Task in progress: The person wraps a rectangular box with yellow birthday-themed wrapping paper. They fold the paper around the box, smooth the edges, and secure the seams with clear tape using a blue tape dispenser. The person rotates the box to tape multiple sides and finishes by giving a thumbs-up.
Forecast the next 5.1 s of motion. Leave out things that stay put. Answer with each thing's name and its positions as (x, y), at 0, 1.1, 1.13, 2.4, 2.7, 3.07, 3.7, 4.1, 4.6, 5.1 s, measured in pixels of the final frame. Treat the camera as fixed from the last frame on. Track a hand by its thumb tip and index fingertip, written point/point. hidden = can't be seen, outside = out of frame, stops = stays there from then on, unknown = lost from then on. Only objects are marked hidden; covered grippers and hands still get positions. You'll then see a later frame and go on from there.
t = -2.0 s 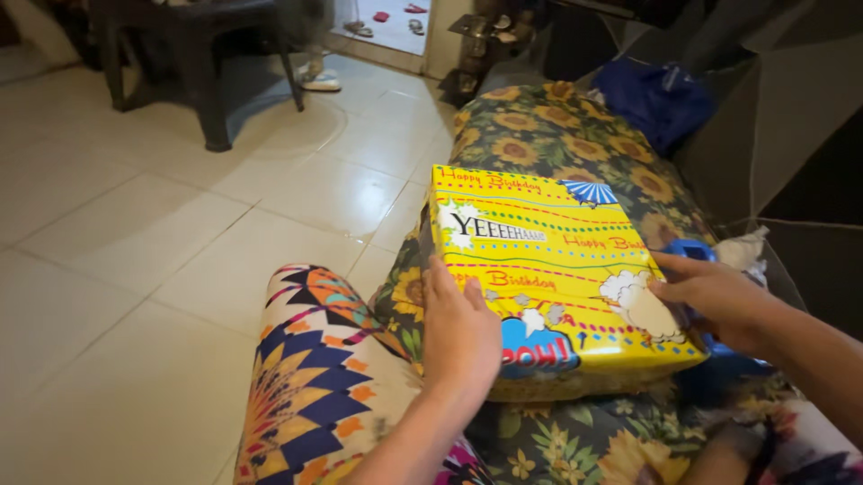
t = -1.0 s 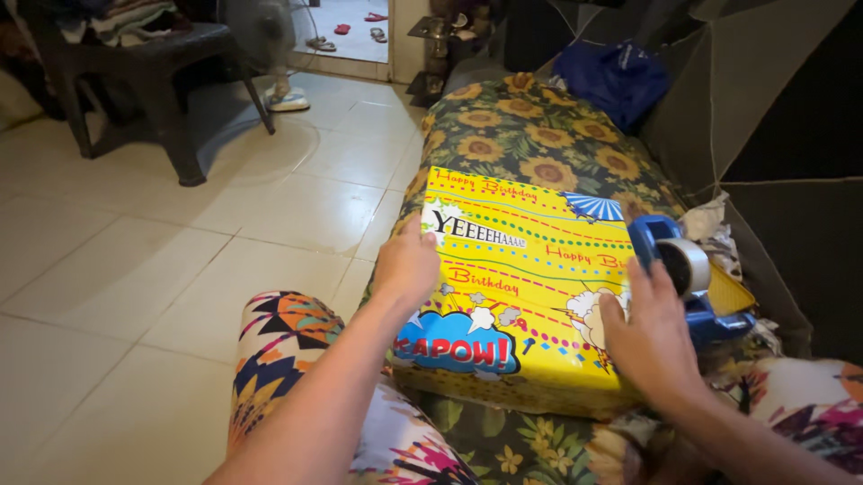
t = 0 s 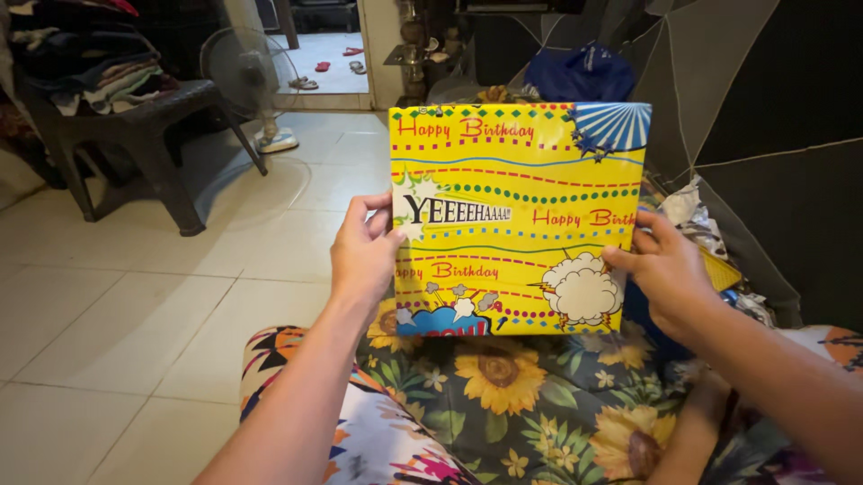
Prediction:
box wrapped in yellow birthday paper: (515, 218) (511, 295) (507, 299) (533, 235) (546, 230) (528, 233) stops
left hand: (402, 232)/(393, 202) (411, 231)/(418, 234) (411, 234)/(420, 236) (400, 149)/(381, 195) (400, 156)/(386, 200) (394, 166)/(381, 213) (394, 170)/(381, 215) (395, 163)/(380, 212) (404, 164)/(388, 212) (402, 153)/(388, 199)
right hand: (606, 249)/(614, 213) (617, 251)/(609, 249) (618, 259)/(606, 258) (661, 144)/(682, 166) (446, 211)/(440, 152) (523, 186)/(524, 135) (523, 202)/(517, 160) (567, 210)/(556, 155) (693, 174)/(665, 150) (738, 227)/(741, 176)

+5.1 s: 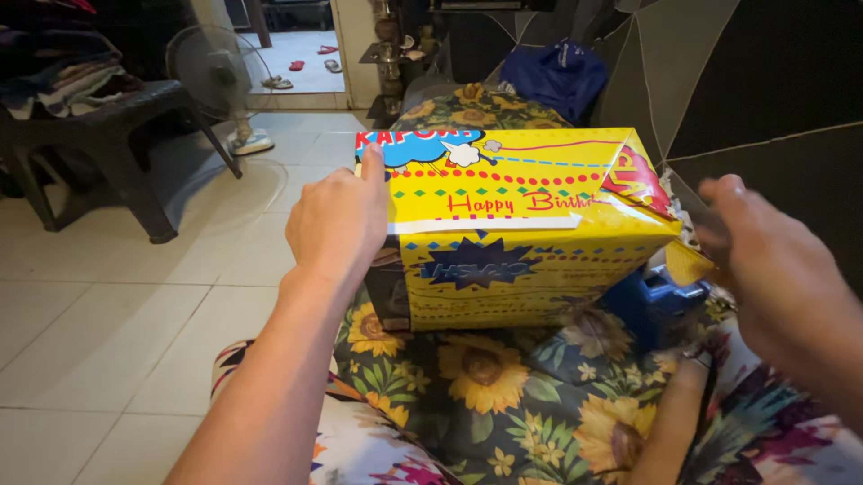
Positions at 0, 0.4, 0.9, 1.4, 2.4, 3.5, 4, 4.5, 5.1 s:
right hand: (708, 214)/(710, 163) (658, 197)/(619, 195) (673, 203)/(630, 188) (666, 188)/(639, 198) (650, 202)/(662, 163) (664, 170)/(652, 139) (654, 196)/(641, 152) (629, 239)/(645, 167) (686, 219)/(677, 170)

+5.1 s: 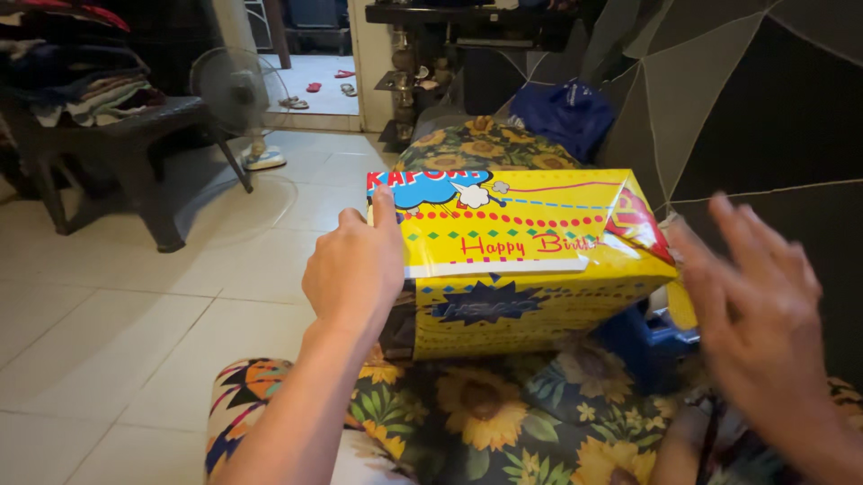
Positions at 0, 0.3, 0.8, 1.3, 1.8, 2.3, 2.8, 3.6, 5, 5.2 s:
box wrapped in yellow birthday paper: (515, 260) (511, 261) (508, 270) (512, 269) (512, 264) (452, 257) (385, 247) (405, 291) (429, 374) (443, 378)
left hand: (382, 192)/(364, 236) (380, 195)/(363, 239) (383, 199)/(366, 243) (384, 198)/(365, 242) (374, 185)/(358, 225) (302, 177)/(284, 206) (204, 234)/(228, 249) (223, 217)/(241, 233) (247, 229)/(295, 263) (278, 220)/(307, 265)
right hand: (690, 272)/(681, 224) (508, 299)/(493, 253) (579, 222)/(586, 173) (557, 233)/(565, 169) (648, 246)/(613, 219) (547, 256)/(562, 188) (521, 292)/(527, 256) (569, 285)/(577, 267) (546, 353)/(560, 345) (563, 359)/(560, 356)

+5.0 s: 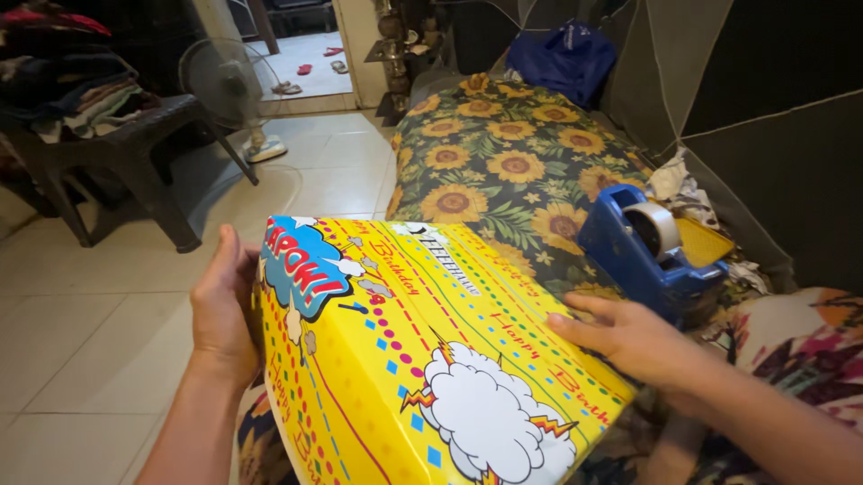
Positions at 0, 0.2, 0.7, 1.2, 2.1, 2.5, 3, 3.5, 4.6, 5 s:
box wrapped in yellow birthday paper: (429, 353) (444, 355) (459, 355) (459, 286) (476, 276) (435, 269) (482, 260) (498, 266) (488, 234) (486, 251)
left hand: (222, 227)/(278, 255) (251, 214)/(293, 255) (292, 234)/(299, 240) (219, 206)/(239, 197) (357, 265)/(360, 266) (340, 273)/(283, 260) (418, 294)/(358, 288) (436, 299)/(397, 310) (423, 269)/(404, 268) (425, 281)/(419, 278)
right hand: (550, 319)/(566, 308) (567, 323)/(567, 319) (596, 303)/(581, 321) (645, 235)/(601, 263) (568, 192)/(572, 169) (509, 330)/(570, 291) (583, 272)/(583, 282) (603, 291)/(598, 293) (599, 270)/(594, 270) (589, 278)/(585, 275)

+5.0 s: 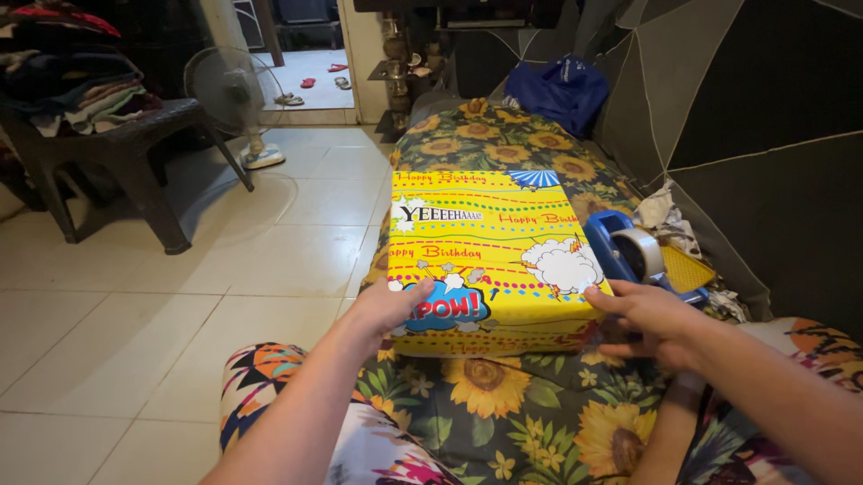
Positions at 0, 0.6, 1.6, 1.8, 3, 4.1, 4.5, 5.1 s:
box wrapped in yellow birthday paper: (491, 261) (503, 232) (528, 225) (529, 231) (495, 219) (433, 168) (459, 202) (445, 164)
left hand: (432, 286)/(425, 285) (404, 175)/(405, 218) (435, 213)/(406, 180) (429, 216)/(404, 195) (403, 288)/(392, 255) (401, 262)/(421, 267) (421, 285)/(442, 292) (370, 267)/(346, 225)
right hand: (588, 291)/(583, 289) (604, 197)/(604, 222) (633, 202)/(629, 202) (633, 206)/(630, 204) (580, 287)/(575, 253) (548, 136)/(546, 103) (532, 119)/(533, 98) (584, 178)/(568, 217)

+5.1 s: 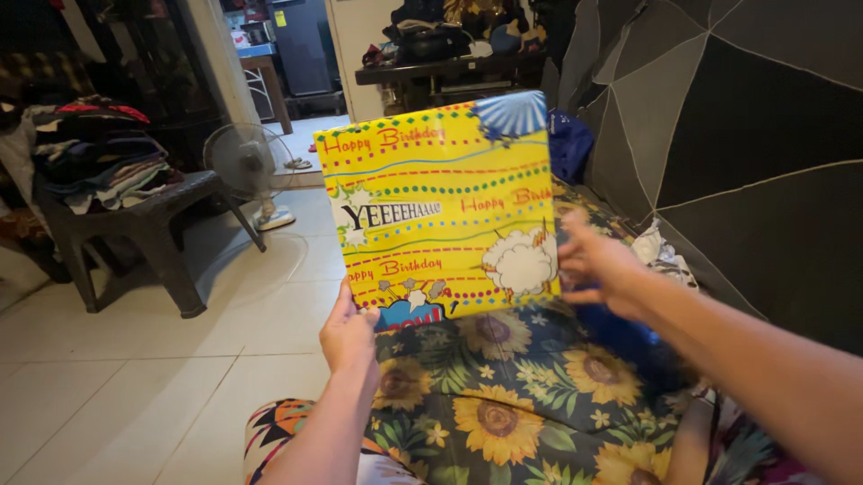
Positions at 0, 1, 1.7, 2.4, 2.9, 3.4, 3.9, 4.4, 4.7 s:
box wrapped in yellow birthday paper: (442, 213) (484, 279) (502, 283) stops
left hand: (376, 312)/(353, 273) (353, 310)/(371, 319) (397, 211)/(421, 227) (395, 211)/(419, 222) (396, 211)/(420, 225) (396, 213)/(421, 224) (397, 212)/(420, 222) (394, 213)/(415, 224) (339, 253)/(368, 245)
right hand: (571, 219)/(561, 256) (601, 303)/(579, 295) (601, 192)/(610, 180) (578, 214)/(578, 204) (568, 226)/(573, 209) (571, 224)/(571, 203) (570, 227)/(572, 206) (572, 226)/(568, 211) (594, 233)/(630, 189)

